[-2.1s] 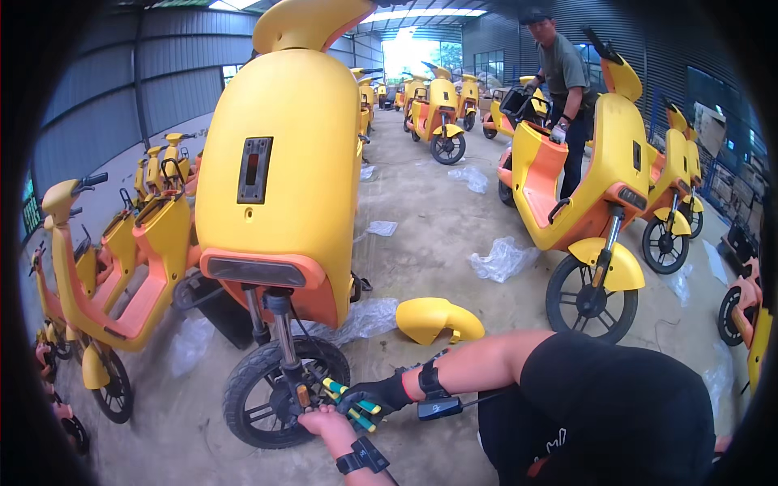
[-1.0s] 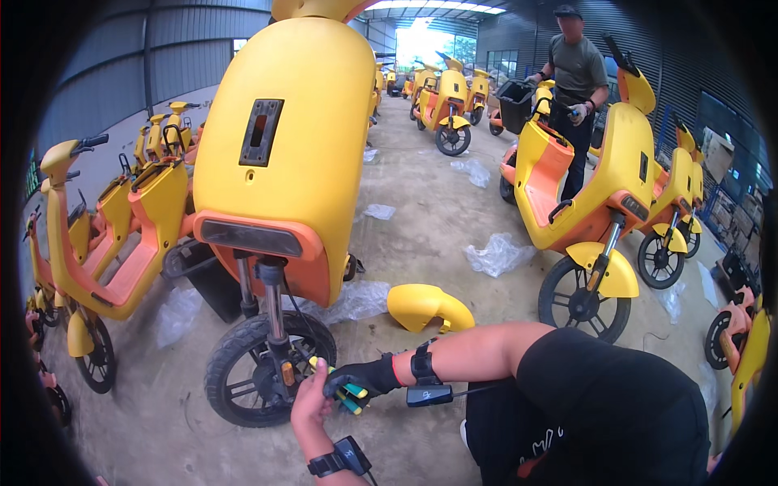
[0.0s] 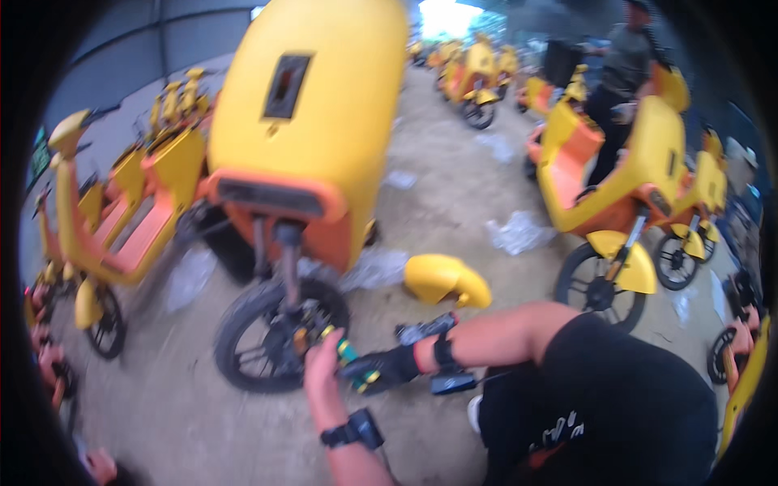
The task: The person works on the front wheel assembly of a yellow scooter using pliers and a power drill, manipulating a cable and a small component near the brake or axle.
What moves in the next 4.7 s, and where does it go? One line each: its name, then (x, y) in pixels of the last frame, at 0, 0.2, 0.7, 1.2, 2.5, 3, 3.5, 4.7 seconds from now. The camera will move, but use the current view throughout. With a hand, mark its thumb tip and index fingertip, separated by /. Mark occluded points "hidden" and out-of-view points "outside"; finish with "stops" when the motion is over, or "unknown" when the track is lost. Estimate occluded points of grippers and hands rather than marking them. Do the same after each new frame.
green and yellow pliers: (343, 350) (353, 343) (349, 335) (351, 332) (350, 329) (352, 329) (353, 316) (377, 369)
left hand: (338, 329)/(340, 339) (347, 318)/(352, 338) (346, 318)/(353, 338) (346, 319)/(356, 341) (350, 318)/(359, 330) (351, 319)/(366, 321) (346, 314)/(369, 299) (368, 348)/(372, 365)
right hand: (371, 393)/(336, 375) (350, 359)/(351, 365) (349, 361)/(348, 368) (357, 365)/(355, 367) (360, 357)/(358, 362) (365, 360)/(365, 352) (373, 350)/(373, 327) (389, 363)/(400, 351)

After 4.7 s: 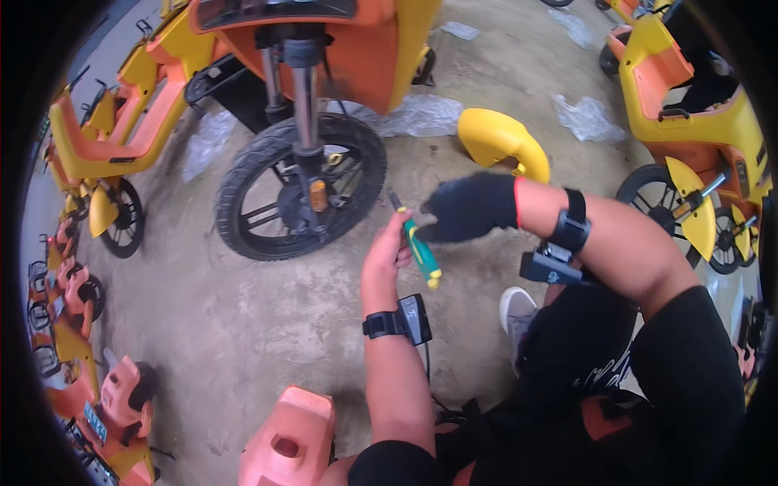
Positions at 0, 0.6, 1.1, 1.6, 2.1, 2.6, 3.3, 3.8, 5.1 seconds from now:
green and yellow pliers: (413, 237) (421, 305) (416, 301) (412, 300) (415, 302) (413, 300) (414, 300) (413, 299) (404, 301)
gray and black power drill: hidden (459, 197) (407, 218) (383, 207) (379, 207) (380, 208) (375, 202) (374, 198) (457, 240)
left hand: (406, 210)/(407, 232) (436, 307)/(420, 315) (418, 295)/(398, 305) (421, 294)/(402, 304) (422, 294)/(403, 304) (422, 294)/(403, 304) (421, 293)/(403, 304) (421, 292)/(402, 303) (414, 303)/(400, 303)
right hand: (430, 234)/(445, 219) (472, 210)/(459, 181) (404, 247)/(380, 196) (388, 235)/(369, 176) (381, 238)/(366, 177) (385, 231)/(373, 169) (377, 235)/(366, 172) (376, 234)/(362, 170) (461, 240)/(451, 224)

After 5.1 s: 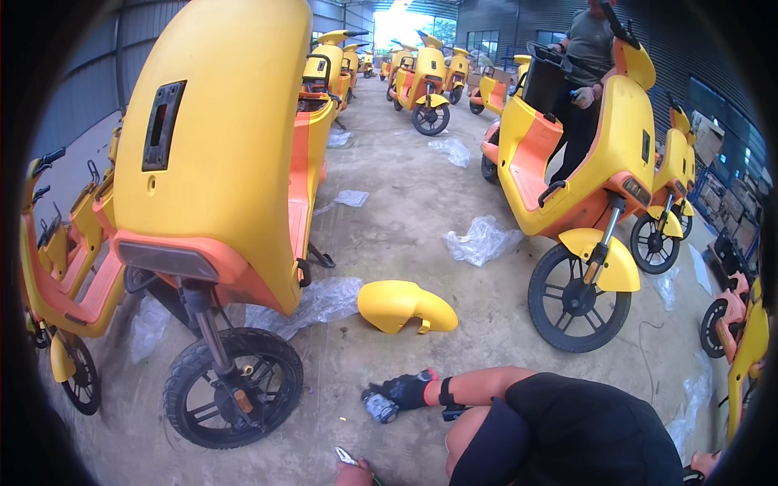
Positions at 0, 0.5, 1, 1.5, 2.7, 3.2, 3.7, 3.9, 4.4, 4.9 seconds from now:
green and yellow pliers: (360, 465) (364, 463) (346, 415) (297, 401) (284, 387) (281, 389) (281, 388) (282, 387) (298, 385) (282, 390)
gray and black power drill: (383, 405) (396, 360) stops
left hand: (369, 465)/(357, 468) (378, 463)/(362, 473) (346, 410)/(349, 425) (290, 403)/(309, 410) (277, 394)/(289, 411) (272, 387)/(292, 410) (275, 395)/(290, 417) (278, 394)/(295, 414) (295, 381)/(313, 397) (272, 398)/(290, 417)
right hand: (389, 402)/(376, 391) (405, 361)/(396, 347) (362, 437)/(347, 422) (313, 409)/(314, 408) (308, 391)/(296, 380) (300, 386)/(297, 396) (295, 387)/(294, 395) (296, 385)/(296, 392) (307, 381)/(307, 389) (296, 384)/(300, 400)

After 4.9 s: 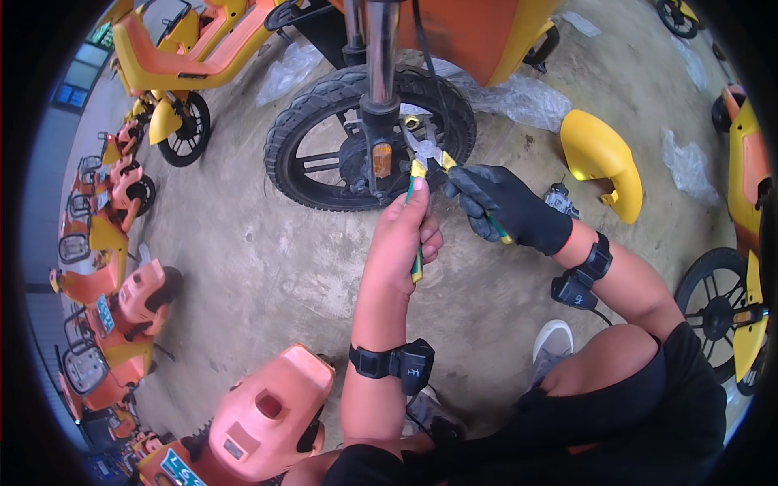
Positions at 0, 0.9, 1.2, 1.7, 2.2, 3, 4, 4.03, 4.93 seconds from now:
green and yellow pliers: (435, 174) (422, 176) (426, 176) (428, 177) (438, 218) (508, 170) (469, 156) (465, 156) (461, 141)
left hand: (417, 179)/(426, 213) (413, 179)/(414, 217) (414, 182)/(417, 223) (411, 186)/(419, 224) (438, 231)/(446, 262) (521, 179)/(522, 192) (485, 173)/(471, 175) (481, 170)/(468, 174) (468, 158)/(460, 158)
right hand: (460, 175)/(449, 196) (445, 174)/(429, 202) (445, 174)/(437, 200) (440, 172)/(438, 202) (454, 216)/(448, 230) (534, 206)/(521, 197) (482, 143)/(490, 152) (477, 142)/(487, 152) (471, 140)/(481, 123)

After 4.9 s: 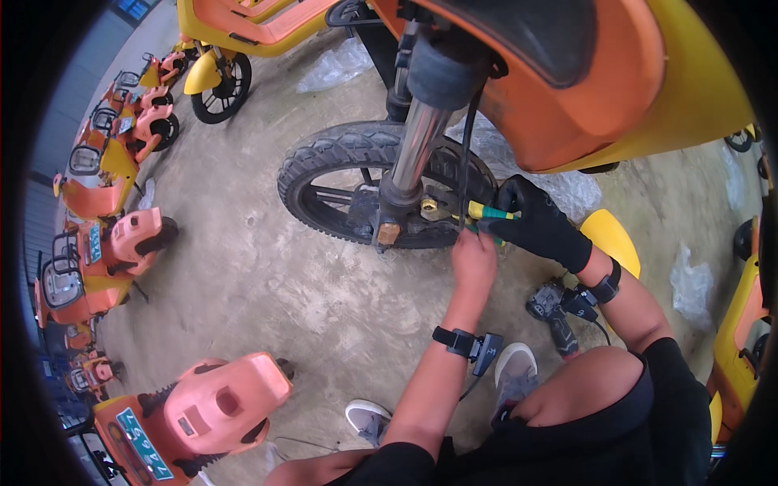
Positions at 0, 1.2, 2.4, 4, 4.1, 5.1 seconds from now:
left hand: (480, 231)/(473, 227) (494, 216)/(481, 230) (487, 224)/(472, 237) (492, 213)/(497, 244) (493, 212)/(500, 242) (488, 222)/(483, 234)
right hand: (486, 225)/(504, 207) (506, 256)/(510, 260) (501, 255)/(502, 254) (520, 248)/(519, 248) (524, 247)/(523, 248) (504, 257)/(492, 246)

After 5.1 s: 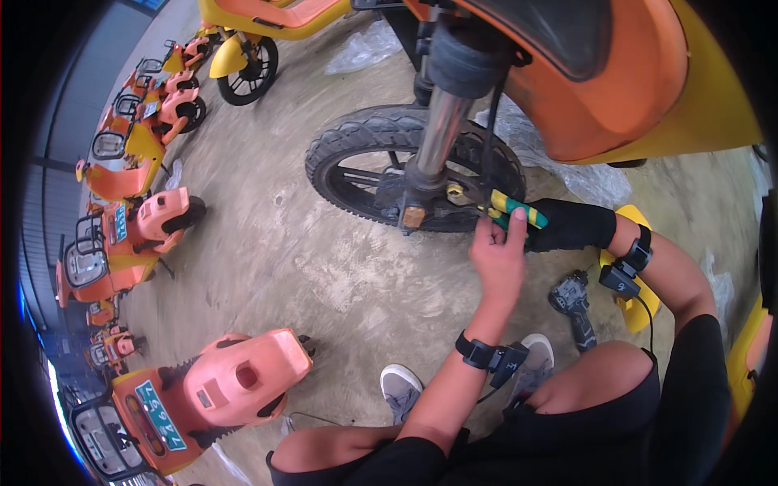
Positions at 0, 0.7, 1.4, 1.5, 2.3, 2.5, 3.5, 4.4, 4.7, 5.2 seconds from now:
green and yellow pliers: (502, 207) (509, 200) (504, 206) (501, 208) (512, 196) (515, 203) (518, 200) (517, 193) (510, 209) (512, 193)
left hand: (514, 212)/(509, 223) (517, 200)/(525, 223) (511, 209)/(511, 223) (507, 211)/(506, 220) (517, 196)/(527, 225) (520, 204)/(527, 220) (521, 205)/(533, 219) (524, 197)/(538, 216) (515, 214)/(511, 223) (518, 197)/(535, 209)
right hand: (529, 248)/(518, 236) (548, 241)/(554, 241) (524, 246)/(513, 232) (516, 246)/(505, 231) (549, 237)/(556, 239) (537, 241)/(536, 235) (536, 239)/(536, 233) (548, 237)/(557, 236) (518, 243)/(513, 234) (542, 233)/(548, 231)

